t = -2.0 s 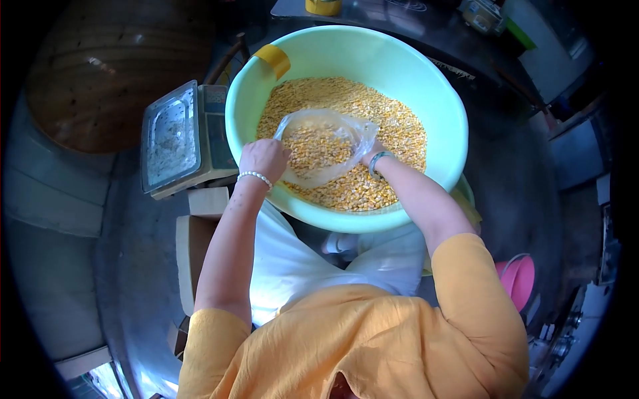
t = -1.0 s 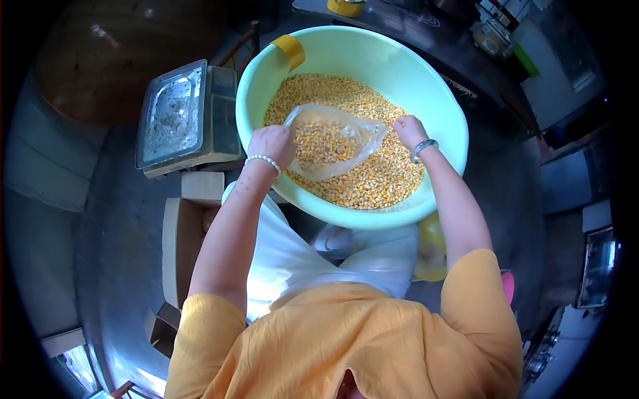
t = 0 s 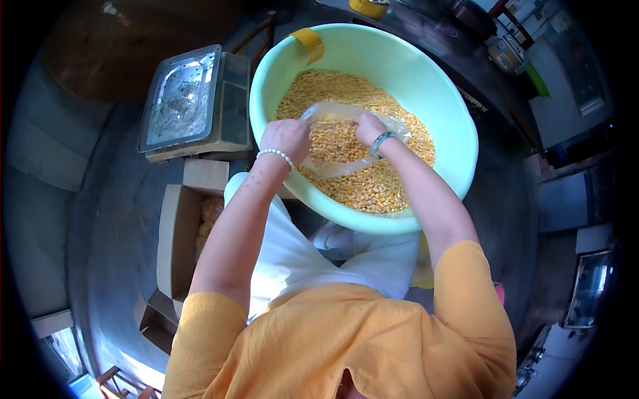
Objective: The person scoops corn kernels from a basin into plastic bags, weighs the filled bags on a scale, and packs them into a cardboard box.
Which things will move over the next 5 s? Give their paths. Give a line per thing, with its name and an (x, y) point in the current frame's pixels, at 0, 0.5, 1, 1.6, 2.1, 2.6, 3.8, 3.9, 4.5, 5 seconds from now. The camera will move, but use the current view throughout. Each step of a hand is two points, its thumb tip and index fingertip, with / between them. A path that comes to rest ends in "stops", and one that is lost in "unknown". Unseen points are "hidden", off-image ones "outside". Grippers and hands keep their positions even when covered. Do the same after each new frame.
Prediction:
right hand: (354, 127)/(352, 128) (409, 127)/(403, 128) (373, 155)/(375, 152) (373, 152)/(375, 149) (390, 126)/(394, 137) (320, 120)/(326, 124) (390, 152)/(392, 152) (376, 159)/(378, 160) (370, 158)/(375, 155) (417, 125)/(420, 135)

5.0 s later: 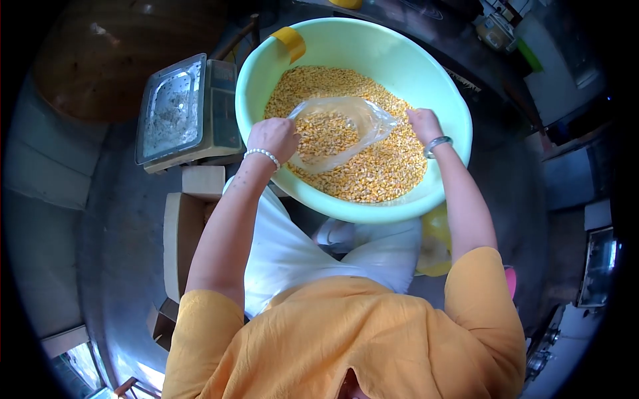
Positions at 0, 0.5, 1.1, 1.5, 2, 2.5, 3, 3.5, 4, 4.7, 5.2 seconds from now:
right hand: (406, 111)/(410, 121) (318, 119)/(329, 123) (347, 117)/(340, 112) (345, 171)/(331, 170) (383, 132)/(381, 128) (361, 145)/(364, 148) (374, 139)/(374, 139) (343, 108)/(350, 121) (317, 129)/(325, 133) (399, 93)/(394, 90) (358, 151)/(362, 150)

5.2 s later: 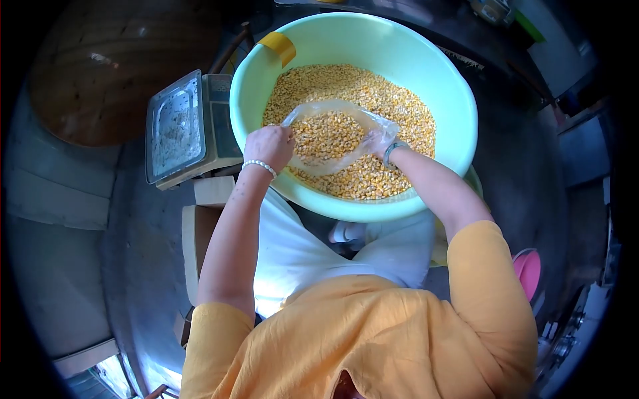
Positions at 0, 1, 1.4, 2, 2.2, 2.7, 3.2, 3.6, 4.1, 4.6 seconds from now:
right hand: (361, 147)/(366, 144) (393, 107)/(395, 115) (306, 125)/(314, 128) (303, 125)/(300, 128) (332, 95)/(323, 96) (367, 130)/(370, 125) (361, 144)/(363, 140) (362, 144)/(367, 136) (383, 124)/(390, 128) (324, 117)/(333, 125)

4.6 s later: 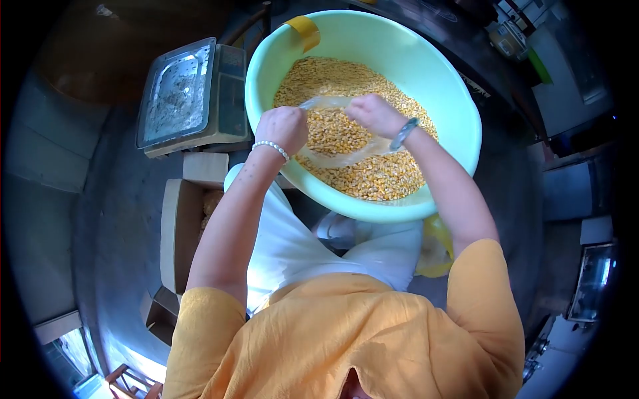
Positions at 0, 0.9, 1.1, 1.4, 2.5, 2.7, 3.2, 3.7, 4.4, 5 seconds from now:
right hand: (346, 111)/(352, 121) (388, 94)/(383, 91) (417, 102)/(413, 102) (379, 139)/(379, 137) (409, 108)/(408, 117) (416, 84)/(411, 97) (311, 103)/(315, 108) (336, 108)/(326, 110) (378, 142)/(378, 142) (371, 146)/(369, 146)

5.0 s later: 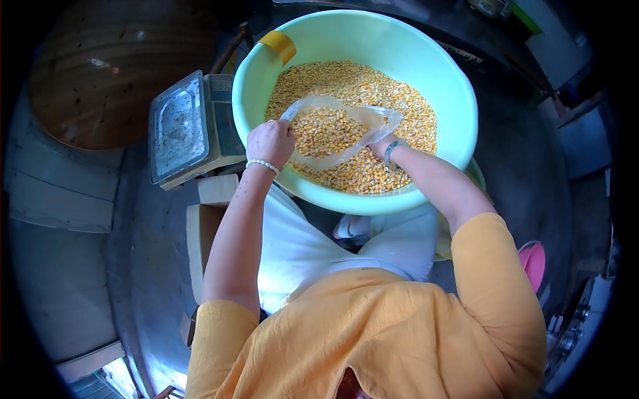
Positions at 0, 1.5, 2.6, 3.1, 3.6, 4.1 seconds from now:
right hand: (368, 139)/(368, 140) (323, 114)/(333, 121) (401, 107)/(397, 108) (384, 127)/(390, 125) (380, 136)/(382, 130) (377, 140)/(376, 134)

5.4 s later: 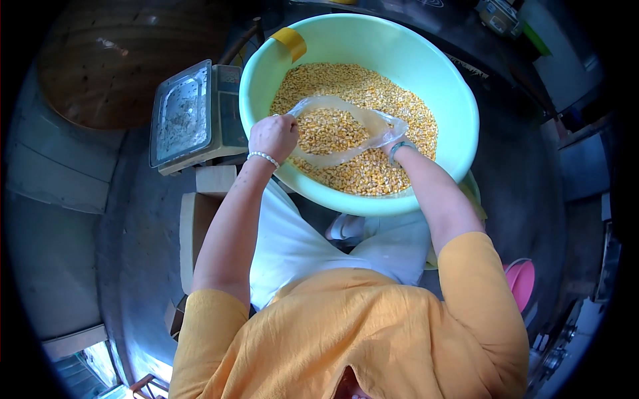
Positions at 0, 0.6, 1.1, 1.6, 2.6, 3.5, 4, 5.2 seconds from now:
clear plastic bag of corn kernels: (335, 131) (330, 129) (318, 133) (334, 129) (192, 83) (156, 107) (164, 106) (164, 106)
left hand: (291, 127)/(291, 129) (290, 125)/(289, 130) (296, 124)/(284, 98) (300, 128)/(300, 125) (157, 76)/(163, 80) (150, 129)/(137, 125) (214, 152)/(205, 136) (281, 205)/(281, 179)
right hand: (372, 135)/(381, 130) (331, 100)/(343, 111) (320, 126)/(322, 122) (361, 114)/(365, 111) (208, 10)/(207, 16) (160, 82)/(148, 83) (207, 86)/(189, 86) (220, 181)/(213, 172)

